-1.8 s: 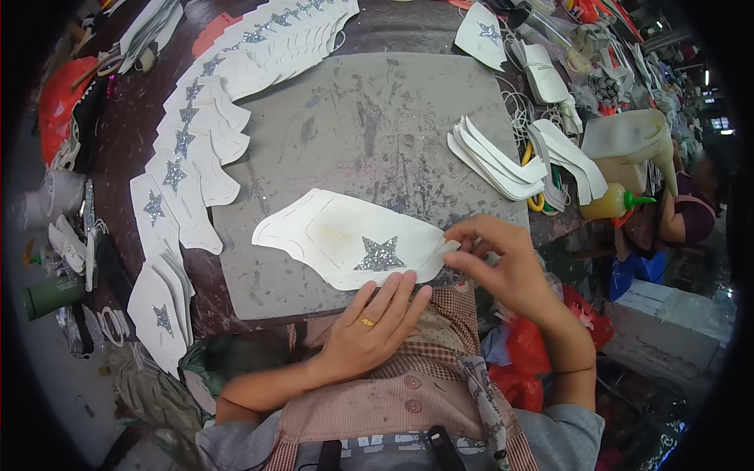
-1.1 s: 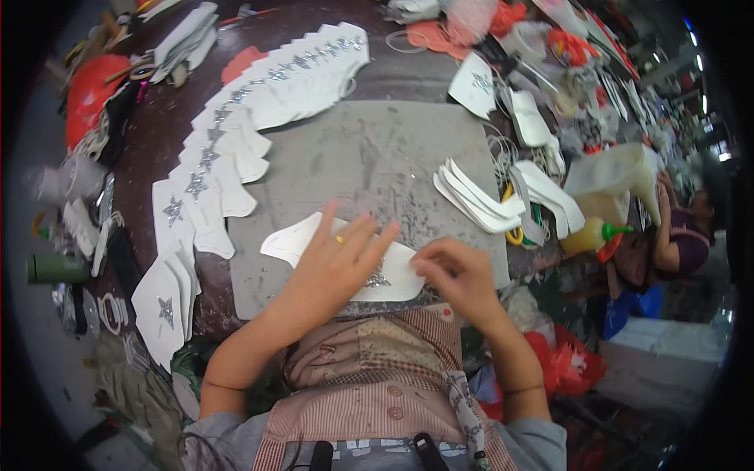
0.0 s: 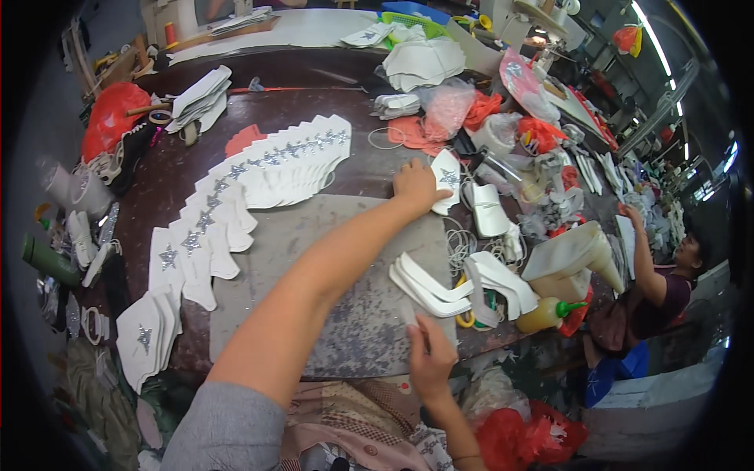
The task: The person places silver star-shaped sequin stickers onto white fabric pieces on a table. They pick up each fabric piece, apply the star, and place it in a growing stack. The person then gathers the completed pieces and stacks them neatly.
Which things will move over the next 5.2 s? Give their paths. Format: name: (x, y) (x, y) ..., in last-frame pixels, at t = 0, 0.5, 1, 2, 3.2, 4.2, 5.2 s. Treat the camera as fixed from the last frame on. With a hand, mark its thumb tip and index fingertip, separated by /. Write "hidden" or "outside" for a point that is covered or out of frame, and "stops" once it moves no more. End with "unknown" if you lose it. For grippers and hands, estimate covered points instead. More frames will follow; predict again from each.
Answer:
white fabric piece with silver star: (445, 180) (412, 221) (313, 326) (303, 322) (313, 326) (313, 325) (142, 333)
curved white strip: (411, 318) (436, 325) (395, 336) (320, 356) (348, 358) (374, 340) hidden
left hand: (441, 191)/(423, 174) (400, 211)/(404, 185) (293, 324)/(304, 302) (295, 384)/(278, 356) (314, 393)/(316, 362) (360, 395)/(370, 353) (131, 331)/(130, 313)
right hand: (411, 325)/(419, 312) (439, 320)/(440, 317) (398, 341)/(400, 335) (326, 354)/(333, 355) (363, 357)/(367, 350) (385, 329)/(388, 326) (407, 316)/(406, 309)

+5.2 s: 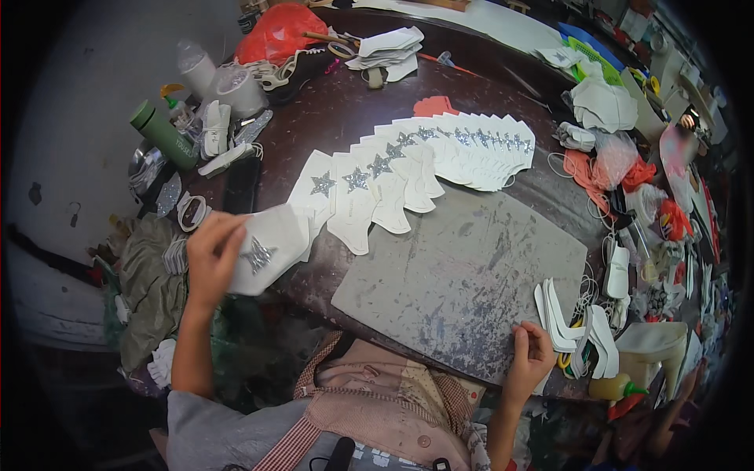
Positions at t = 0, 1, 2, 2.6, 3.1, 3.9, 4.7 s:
white fabric piece with silver star: hidden (542, 162) (512, 207) (472, 291) (437, 311) (437, 311) (433, 318)
curved white strip: hidden hidden (551, 297) (551, 296) (556, 306) (431, 348) (446, 358)
left hand: (245, 242)/(253, 224) (516, 182)/(520, 177) (503, 201)/(501, 182) (484, 262)/(496, 253) (410, 337)/(429, 318) (395, 378)/(409, 359) (397, 379)/(416, 349)
right hand: (523, 331)/(524, 325) (513, 326)/(515, 319) (554, 308)/(560, 303) (551, 308)/(559, 302) (572, 307)/(576, 301) (438, 345)/(443, 349) (462, 371)/(472, 363)

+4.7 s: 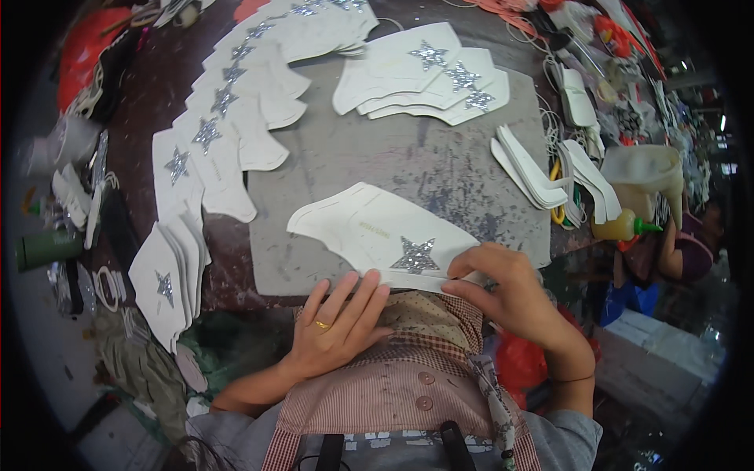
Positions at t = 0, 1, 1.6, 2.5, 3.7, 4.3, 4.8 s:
white fabric piece with silver star: (383, 235) (379, 237) (413, 244) (155, 286) stops
white fabric piece with silver star: (397, 65) (397, 65) (397, 65) (397, 59) (376, 220) (370, 224) (370, 224)
curved white strip: (422, 281) (458, 266) (464, 260) hidden hidden hidden hidden
curved white strip: hidden hidden hidden (512, 177) (427, 268) (397, 265) (402, 262)
left hand: (382, 325)/(381, 288) (420, 310)/(445, 286) (413, 241)/(447, 204) (437, 127)/(430, 91) (369, 303)/(346, 271) (372, 320)/(368, 304) (404, 322)/(390, 282)
right hand: (448, 291)/(456, 276) (475, 261)/(482, 237) (492, 227)/(496, 218) (526, 197)/(528, 188) (449, 266)/(446, 252) (407, 259)/(411, 249) (409, 259)/(411, 248)

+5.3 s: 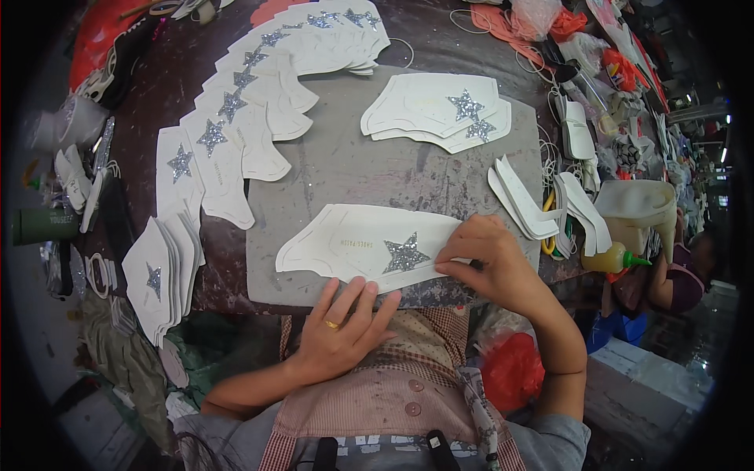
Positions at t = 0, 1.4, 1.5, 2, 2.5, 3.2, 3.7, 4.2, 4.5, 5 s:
white fabric piece with silver star: (371, 245) (368, 244) (372, 244) (369, 242) (344, 282) (147, 278) stops
white fabric piece with silver star: (431, 104) (431, 104) (431, 104) (431, 104) (431, 104) (431, 104) (441, 101) (438, 14) (377, 251) (367, 247)
curved white strip: (418, 274) (432, 256) (450, 246) (453, 240) hidden hidden hidden hidden hidden hidden
curved white strip: hidden hidden hidden hidden (507, 183) (515, 190) (488, 238) (486, 238) (524, 249) (384, 291)
left hand: (390, 332)/(391, 296) (427, 330)/(430, 284) (431, 333)/(436, 283) (442, 308)/(446, 256) (274, 290)/(279, 270) (485, 218)/(523, 191) (437, 131)/(438, 103) (412, 76)/(430, 31) (360, 305)/(407, 292) (340, 304)/(339, 282)
right hand: (445, 273)/(445, 263) (446, 254)/(448, 237) (456, 247)/(460, 225) (470, 219)/(476, 210) (527, 196)/(531, 182) (523, 220)/(528, 209) (491, 250)/(491, 241) (490, 247)/(491, 237) (523, 250)/(520, 246) (394, 289)/(398, 282)

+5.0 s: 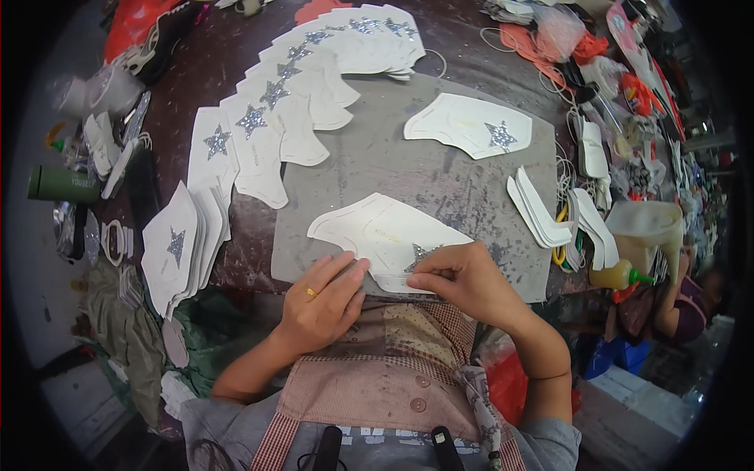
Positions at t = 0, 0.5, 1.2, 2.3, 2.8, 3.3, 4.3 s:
white fabric piece with silver star: (391, 239) (392, 238) (399, 243) (396, 246) (424, 252) (177, 247) (166, 246)
white fabric piece with silver star: (469, 125) (469, 125) (469, 125) (469, 125) (469, 125) (469, 125) (494, 145)
curved white strip: (403, 283) (405, 282) (427, 287) (466, 274) (466, 267) hidden hidden
curved white strip: hidden hidden hidden hidden hidden (520, 192) (514, 245)
left hand: (358, 292)/(362, 268) (363, 319)/(367, 305) (388, 321)/(396, 294) (437, 321)/(458, 292) (438, 263)/(454, 222) (148, 254)/(141, 234) (469, 165)/(465, 149)
right hand: (412, 281)/(416, 276) (415, 280)/(422, 277) (456, 293)/(458, 282) (482, 265)/(489, 240) (478, 254)/(484, 247) (535, 208)/(540, 195) (516, 249)/(517, 245)

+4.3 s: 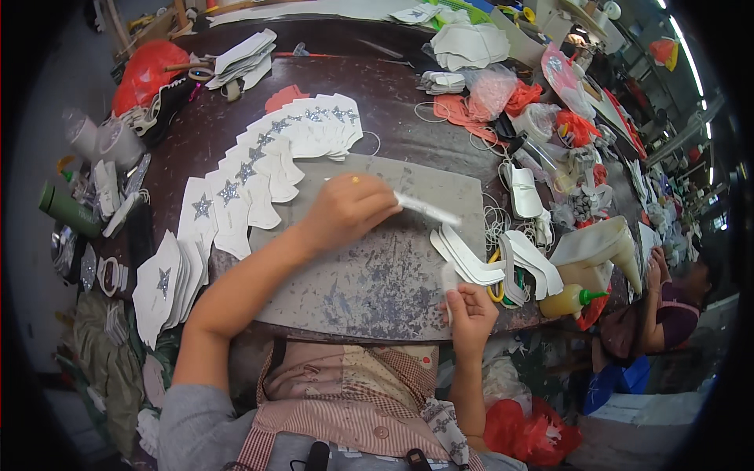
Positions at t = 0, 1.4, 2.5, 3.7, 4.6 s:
white fabric piece with silver star: (415, 205) (337, 294) (344, 296) (341, 299) (160, 284)
curved white strip: (449, 288) (352, 325) (375, 324) (404, 303) hidden
left hand: (391, 223)/(386, 210) (324, 366)/(313, 345) (344, 362)/(350, 336) (392, 357)/(398, 321) (140, 284)/(131, 264)
right hand: (451, 291)/(453, 288) (358, 321)/(365, 319) (396, 323)/(399, 315) (412, 294)/(419, 279) (467, 255)/(470, 243)

